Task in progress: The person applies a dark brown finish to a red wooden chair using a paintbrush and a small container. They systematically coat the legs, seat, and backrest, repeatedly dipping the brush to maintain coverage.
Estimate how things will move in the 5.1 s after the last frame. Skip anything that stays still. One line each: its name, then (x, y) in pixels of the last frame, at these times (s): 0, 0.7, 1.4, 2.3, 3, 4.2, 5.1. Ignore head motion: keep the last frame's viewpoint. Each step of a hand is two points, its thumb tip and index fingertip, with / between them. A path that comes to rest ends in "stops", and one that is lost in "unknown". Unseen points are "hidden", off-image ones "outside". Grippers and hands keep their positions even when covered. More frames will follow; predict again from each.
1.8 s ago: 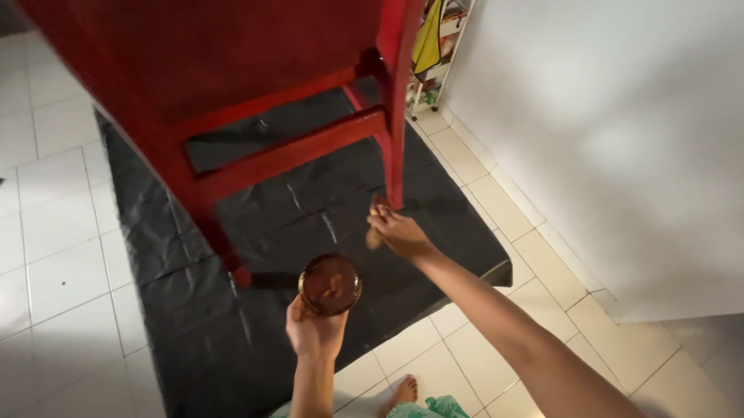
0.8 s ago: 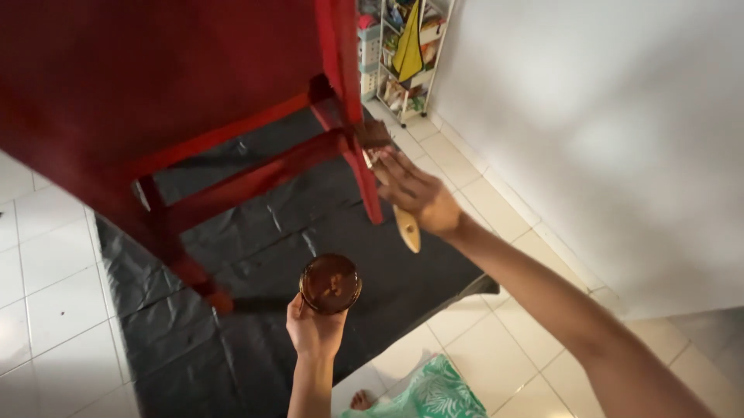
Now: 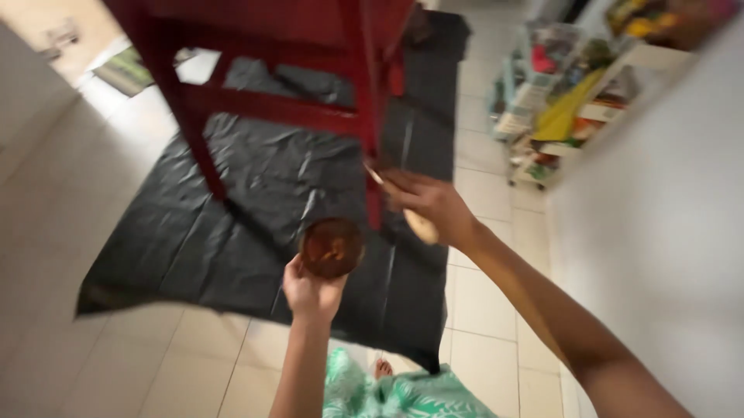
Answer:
wooden-handled paintbrush: (399, 197) (431, 208) (464, 121) (428, 35) (387, 62) outside outside
small round container of brown finish: (330, 247) (410, 256) (441, 166) (407, 127) (405, 138) (407, 118) (409, 104)
left hand: (301, 255)/(318, 233) (379, 254)/(399, 237) (424, 183)/(422, 162) (396, 147)/(393, 131) (404, 158)/(393, 147) (404, 135)/(395, 125) (401, 122)/(398, 107)
right hand: (402, 206)/(391, 191) (430, 207)/(417, 212) (472, 110)/(458, 115) (421, 33)/(413, 34) (384, 65)/(377, 69) outside (432, 6)/(426, 1)

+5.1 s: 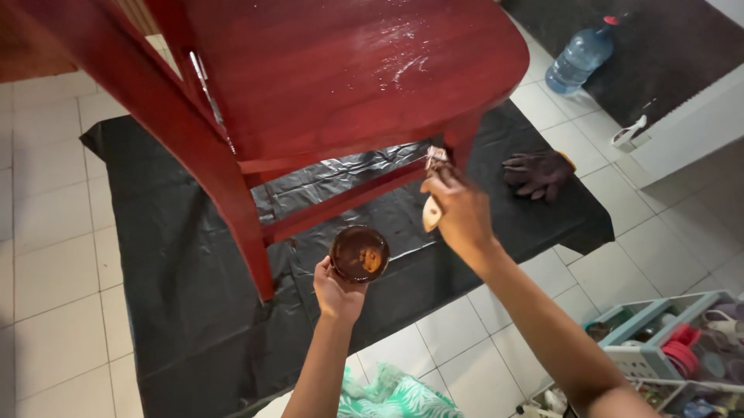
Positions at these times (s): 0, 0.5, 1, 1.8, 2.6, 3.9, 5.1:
wooden-handled paintbrush: (435, 186) (438, 180) (349, 242) (395, 256) (439, 235) (331, 185) (318, 256)
small round container of brown finish: (359, 254) (357, 256) (338, 267) (325, 305) (287, 336) (261, 327) (238, 350)
left hand: (327, 259)/(343, 245) (325, 263)/(340, 247) (321, 270)/(336, 249) (297, 329)/(303, 300) (263, 367)/(264, 335) (228, 361)/(234, 325) (206, 390)/(210, 356)
right hand: (434, 197)/(426, 186) (437, 185)/(429, 177) (351, 246)/(343, 239) (382, 254)/(379, 251) (416, 231)/(410, 230) (332, 179)/(320, 175) (316, 250)/(308, 252)

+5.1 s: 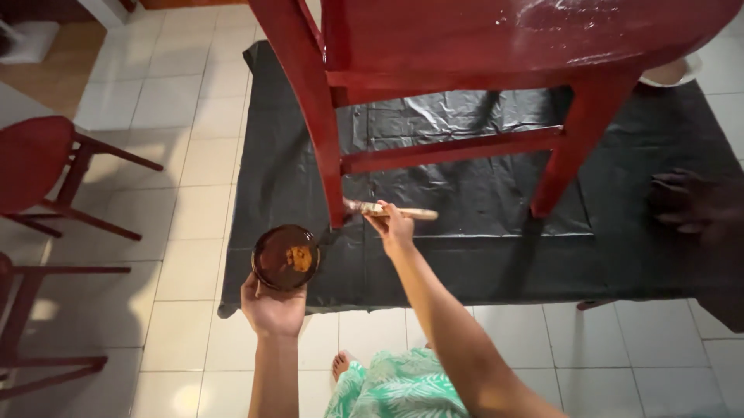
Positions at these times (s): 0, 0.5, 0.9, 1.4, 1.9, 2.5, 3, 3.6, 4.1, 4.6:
wooden-handled paintbrush: (387, 210) (385, 197) (368, 211) (380, 208) (390, 225) (340, 252) (321, 237) (336, 224) (298, 219) (309, 151)
small round container of brown finish: (286, 258) (282, 260) (279, 261) (279, 265) (270, 232) (245, 227) (242, 227) (239, 227) (233, 221) (241, 214)
left hand: (253, 277)/(265, 253) (250, 279)/(261, 256) (248, 279)/(260, 258) (248, 282)/(259, 259) (238, 235)/(257, 215) (215, 227)/(237, 212) (212, 226)/(234, 213) (209, 226)/(232, 213) (204, 216)/(228, 203) (209, 211)/(234, 198)
right hand: (386, 203)/(379, 203) (387, 193)/(379, 187) (360, 208)/(359, 202) (378, 202)/(372, 196) (393, 222)/(391, 215) (335, 240)/(342, 241) (319, 225)/(325, 228) (329, 215)/(335, 214) (294, 212)/(304, 216) (304, 143)/(314, 145)

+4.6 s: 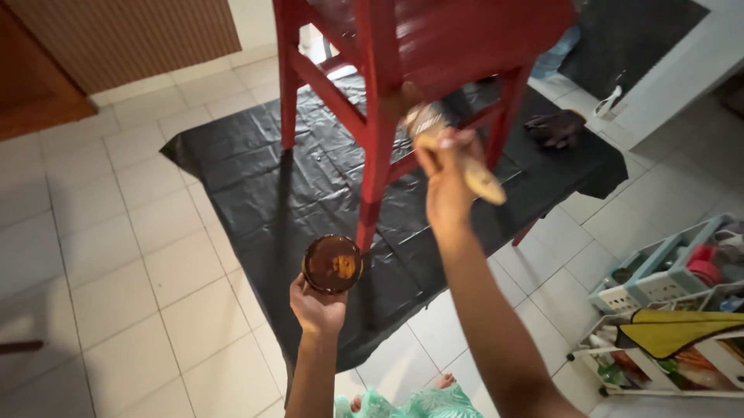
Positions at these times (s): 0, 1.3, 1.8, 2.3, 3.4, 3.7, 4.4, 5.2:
wooden-handled paintbrush: (451, 147) (507, 135) (572, 89) (535, 140) (567, 100) (532, 113) (547, 105) (504, 129)
small round container of brown finish: (332, 264) (438, 208) (463, 196) (505, 188) (480, 151) (469, 156) (463, 176) (441, 205)
left hand: (302, 277)/(316, 255) (420, 223)/(419, 200) (445, 211)/(446, 187) (481, 194)/(491, 176) (460, 163)/(463, 144) (449, 167)/(453, 148) (445, 192)/(447, 171) (425, 224)/(424, 200)
right hand: (445, 144)/(454, 142) (499, 130)/(495, 130) (562, 85)/(558, 85) (531, 141)/(517, 143) (579, 95)/(569, 90) (528, 107)/(523, 103) (536, 103)/(536, 100) (497, 123)/(493, 127)

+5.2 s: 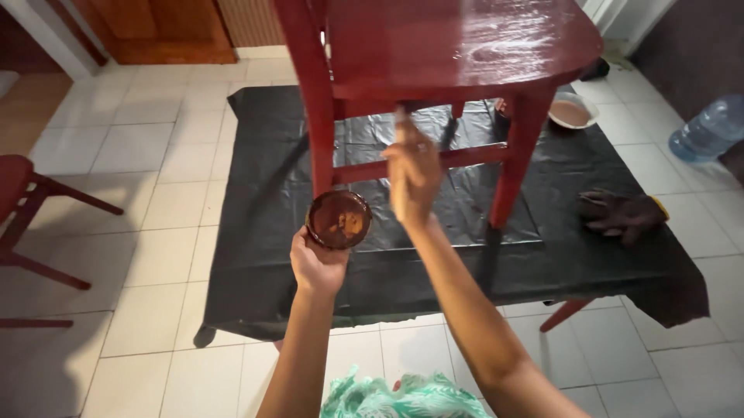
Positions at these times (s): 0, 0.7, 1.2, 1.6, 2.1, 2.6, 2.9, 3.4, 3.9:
wooden-handled paintbrush: (402, 160) (393, 157) (477, 144) (484, 158) (407, 140) (447, 136) (506, 144) (514, 138) (523, 130)
small round container of brown finish: (338, 219) (328, 230) (340, 228) (340, 230) (327, 234) (370, 218) (394, 219) (415, 220) (418, 219)
left hand: (306, 228)/(322, 206) (291, 232)/(311, 211) (304, 234)/(323, 215) (306, 234)/(324, 215) (294, 239)/(313, 218) (340, 232)/(352, 206) (366, 234)/(375, 211) (388, 235)/(396, 212) (394, 237)/(400, 212)
right hand: (393, 151)/(388, 154) (381, 158)/(382, 159) (465, 141)/(473, 137) (478, 151)/(486, 148) (414, 142)/(418, 137) (446, 128)/(447, 120) (511, 141)/(506, 132) (524, 135)/(514, 130) (524, 121)/(519, 117)

